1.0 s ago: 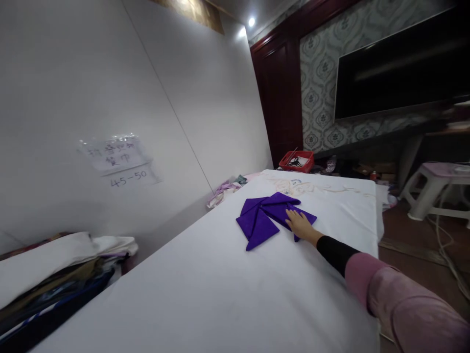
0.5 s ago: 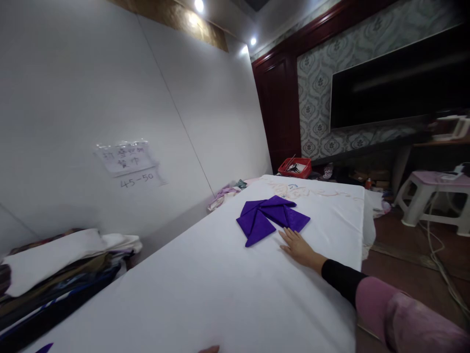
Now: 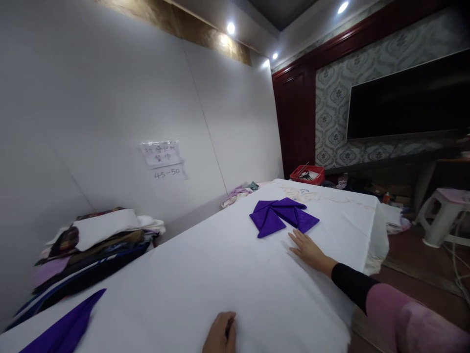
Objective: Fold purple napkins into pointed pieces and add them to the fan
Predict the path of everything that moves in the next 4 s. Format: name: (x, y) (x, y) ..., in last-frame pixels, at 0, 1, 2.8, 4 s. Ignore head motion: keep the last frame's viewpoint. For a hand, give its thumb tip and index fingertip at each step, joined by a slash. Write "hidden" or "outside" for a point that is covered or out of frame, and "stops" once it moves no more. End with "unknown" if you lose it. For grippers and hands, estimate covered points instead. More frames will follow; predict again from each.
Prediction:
purple cloth napkin: hidden outside outside (203, 342)
right hand: (291, 249)/(289, 235) outside outside/(205, 323) outside

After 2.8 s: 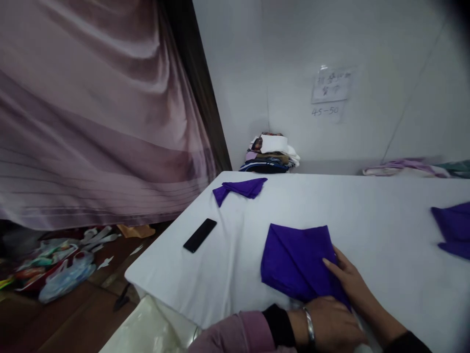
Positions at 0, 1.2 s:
purple cloth napkin: (301, 263) (336, 252)
right hand: (326, 257)/(325, 241) (318, 277)/(312, 263)

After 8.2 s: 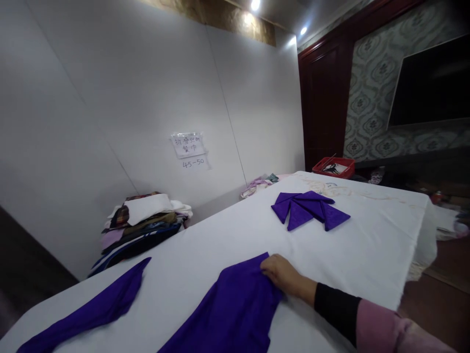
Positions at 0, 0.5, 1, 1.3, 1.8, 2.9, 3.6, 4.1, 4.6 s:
purple cloth napkin: (231, 312) (221, 317) outside outside outside (230, 343) (251, 344) outside outside
right hand: (263, 276)/(260, 281) (268, 324)/(256, 305) (269, 316)/(263, 319) (280, 312)/(271, 311) (276, 259)/(273, 254) (278, 279)/(276, 261) (296, 276)/(292, 261) (306, 293)/(295, 280) (298, 266)/(286, 262)

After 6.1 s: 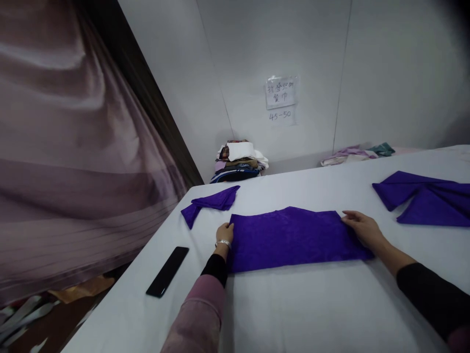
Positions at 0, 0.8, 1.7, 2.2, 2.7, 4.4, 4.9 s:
purple cloth napkin: (294, 239) (291, 239) (311, 245) (338, 288) (348, 313) (325, 287) (379, 295)
left hand: (233, 223)/(235, 228) (232, 223)/(234, 228) (317, 301)/(323, 292) (294, 332)/(288, 316) (273, 310)/(276, 309) (235, 302)/(248, 302) outside
right hand: (341, 218)/(341, 213) (339, 216)/(339, 205) (325, 298)/(311, 270) unknown

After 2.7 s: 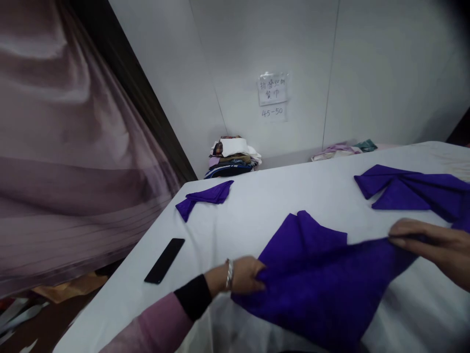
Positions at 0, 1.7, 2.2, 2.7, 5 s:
purple cloth napkin: (323, 279) (307, 262) (349, 264) (349, 258) (295, 232)
left hand: (262, 284)/(265, 283) (228, 279)/(240, 278) (417, 275)/(442, 285) (387, 297)/(413, 308) (227, 261)/(226, 255)

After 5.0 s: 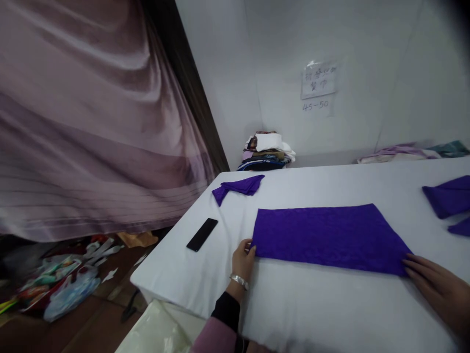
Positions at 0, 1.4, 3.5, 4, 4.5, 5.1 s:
purple cloth napkin: (327, 236) (312, 236) (328, 245) (329, 244) (323, 243) (312, 236)
left hand: (253, 247)/(252, 241) (249, 244)/(244, 236) (255, 234)/(252, 226) (254, 221)/(252, 215) (254, 219)/(251, 213) (295, 244)/(290, 228)
right hand: (410, 276)/(400, 264) (419, 269)/(407, 254) unknown

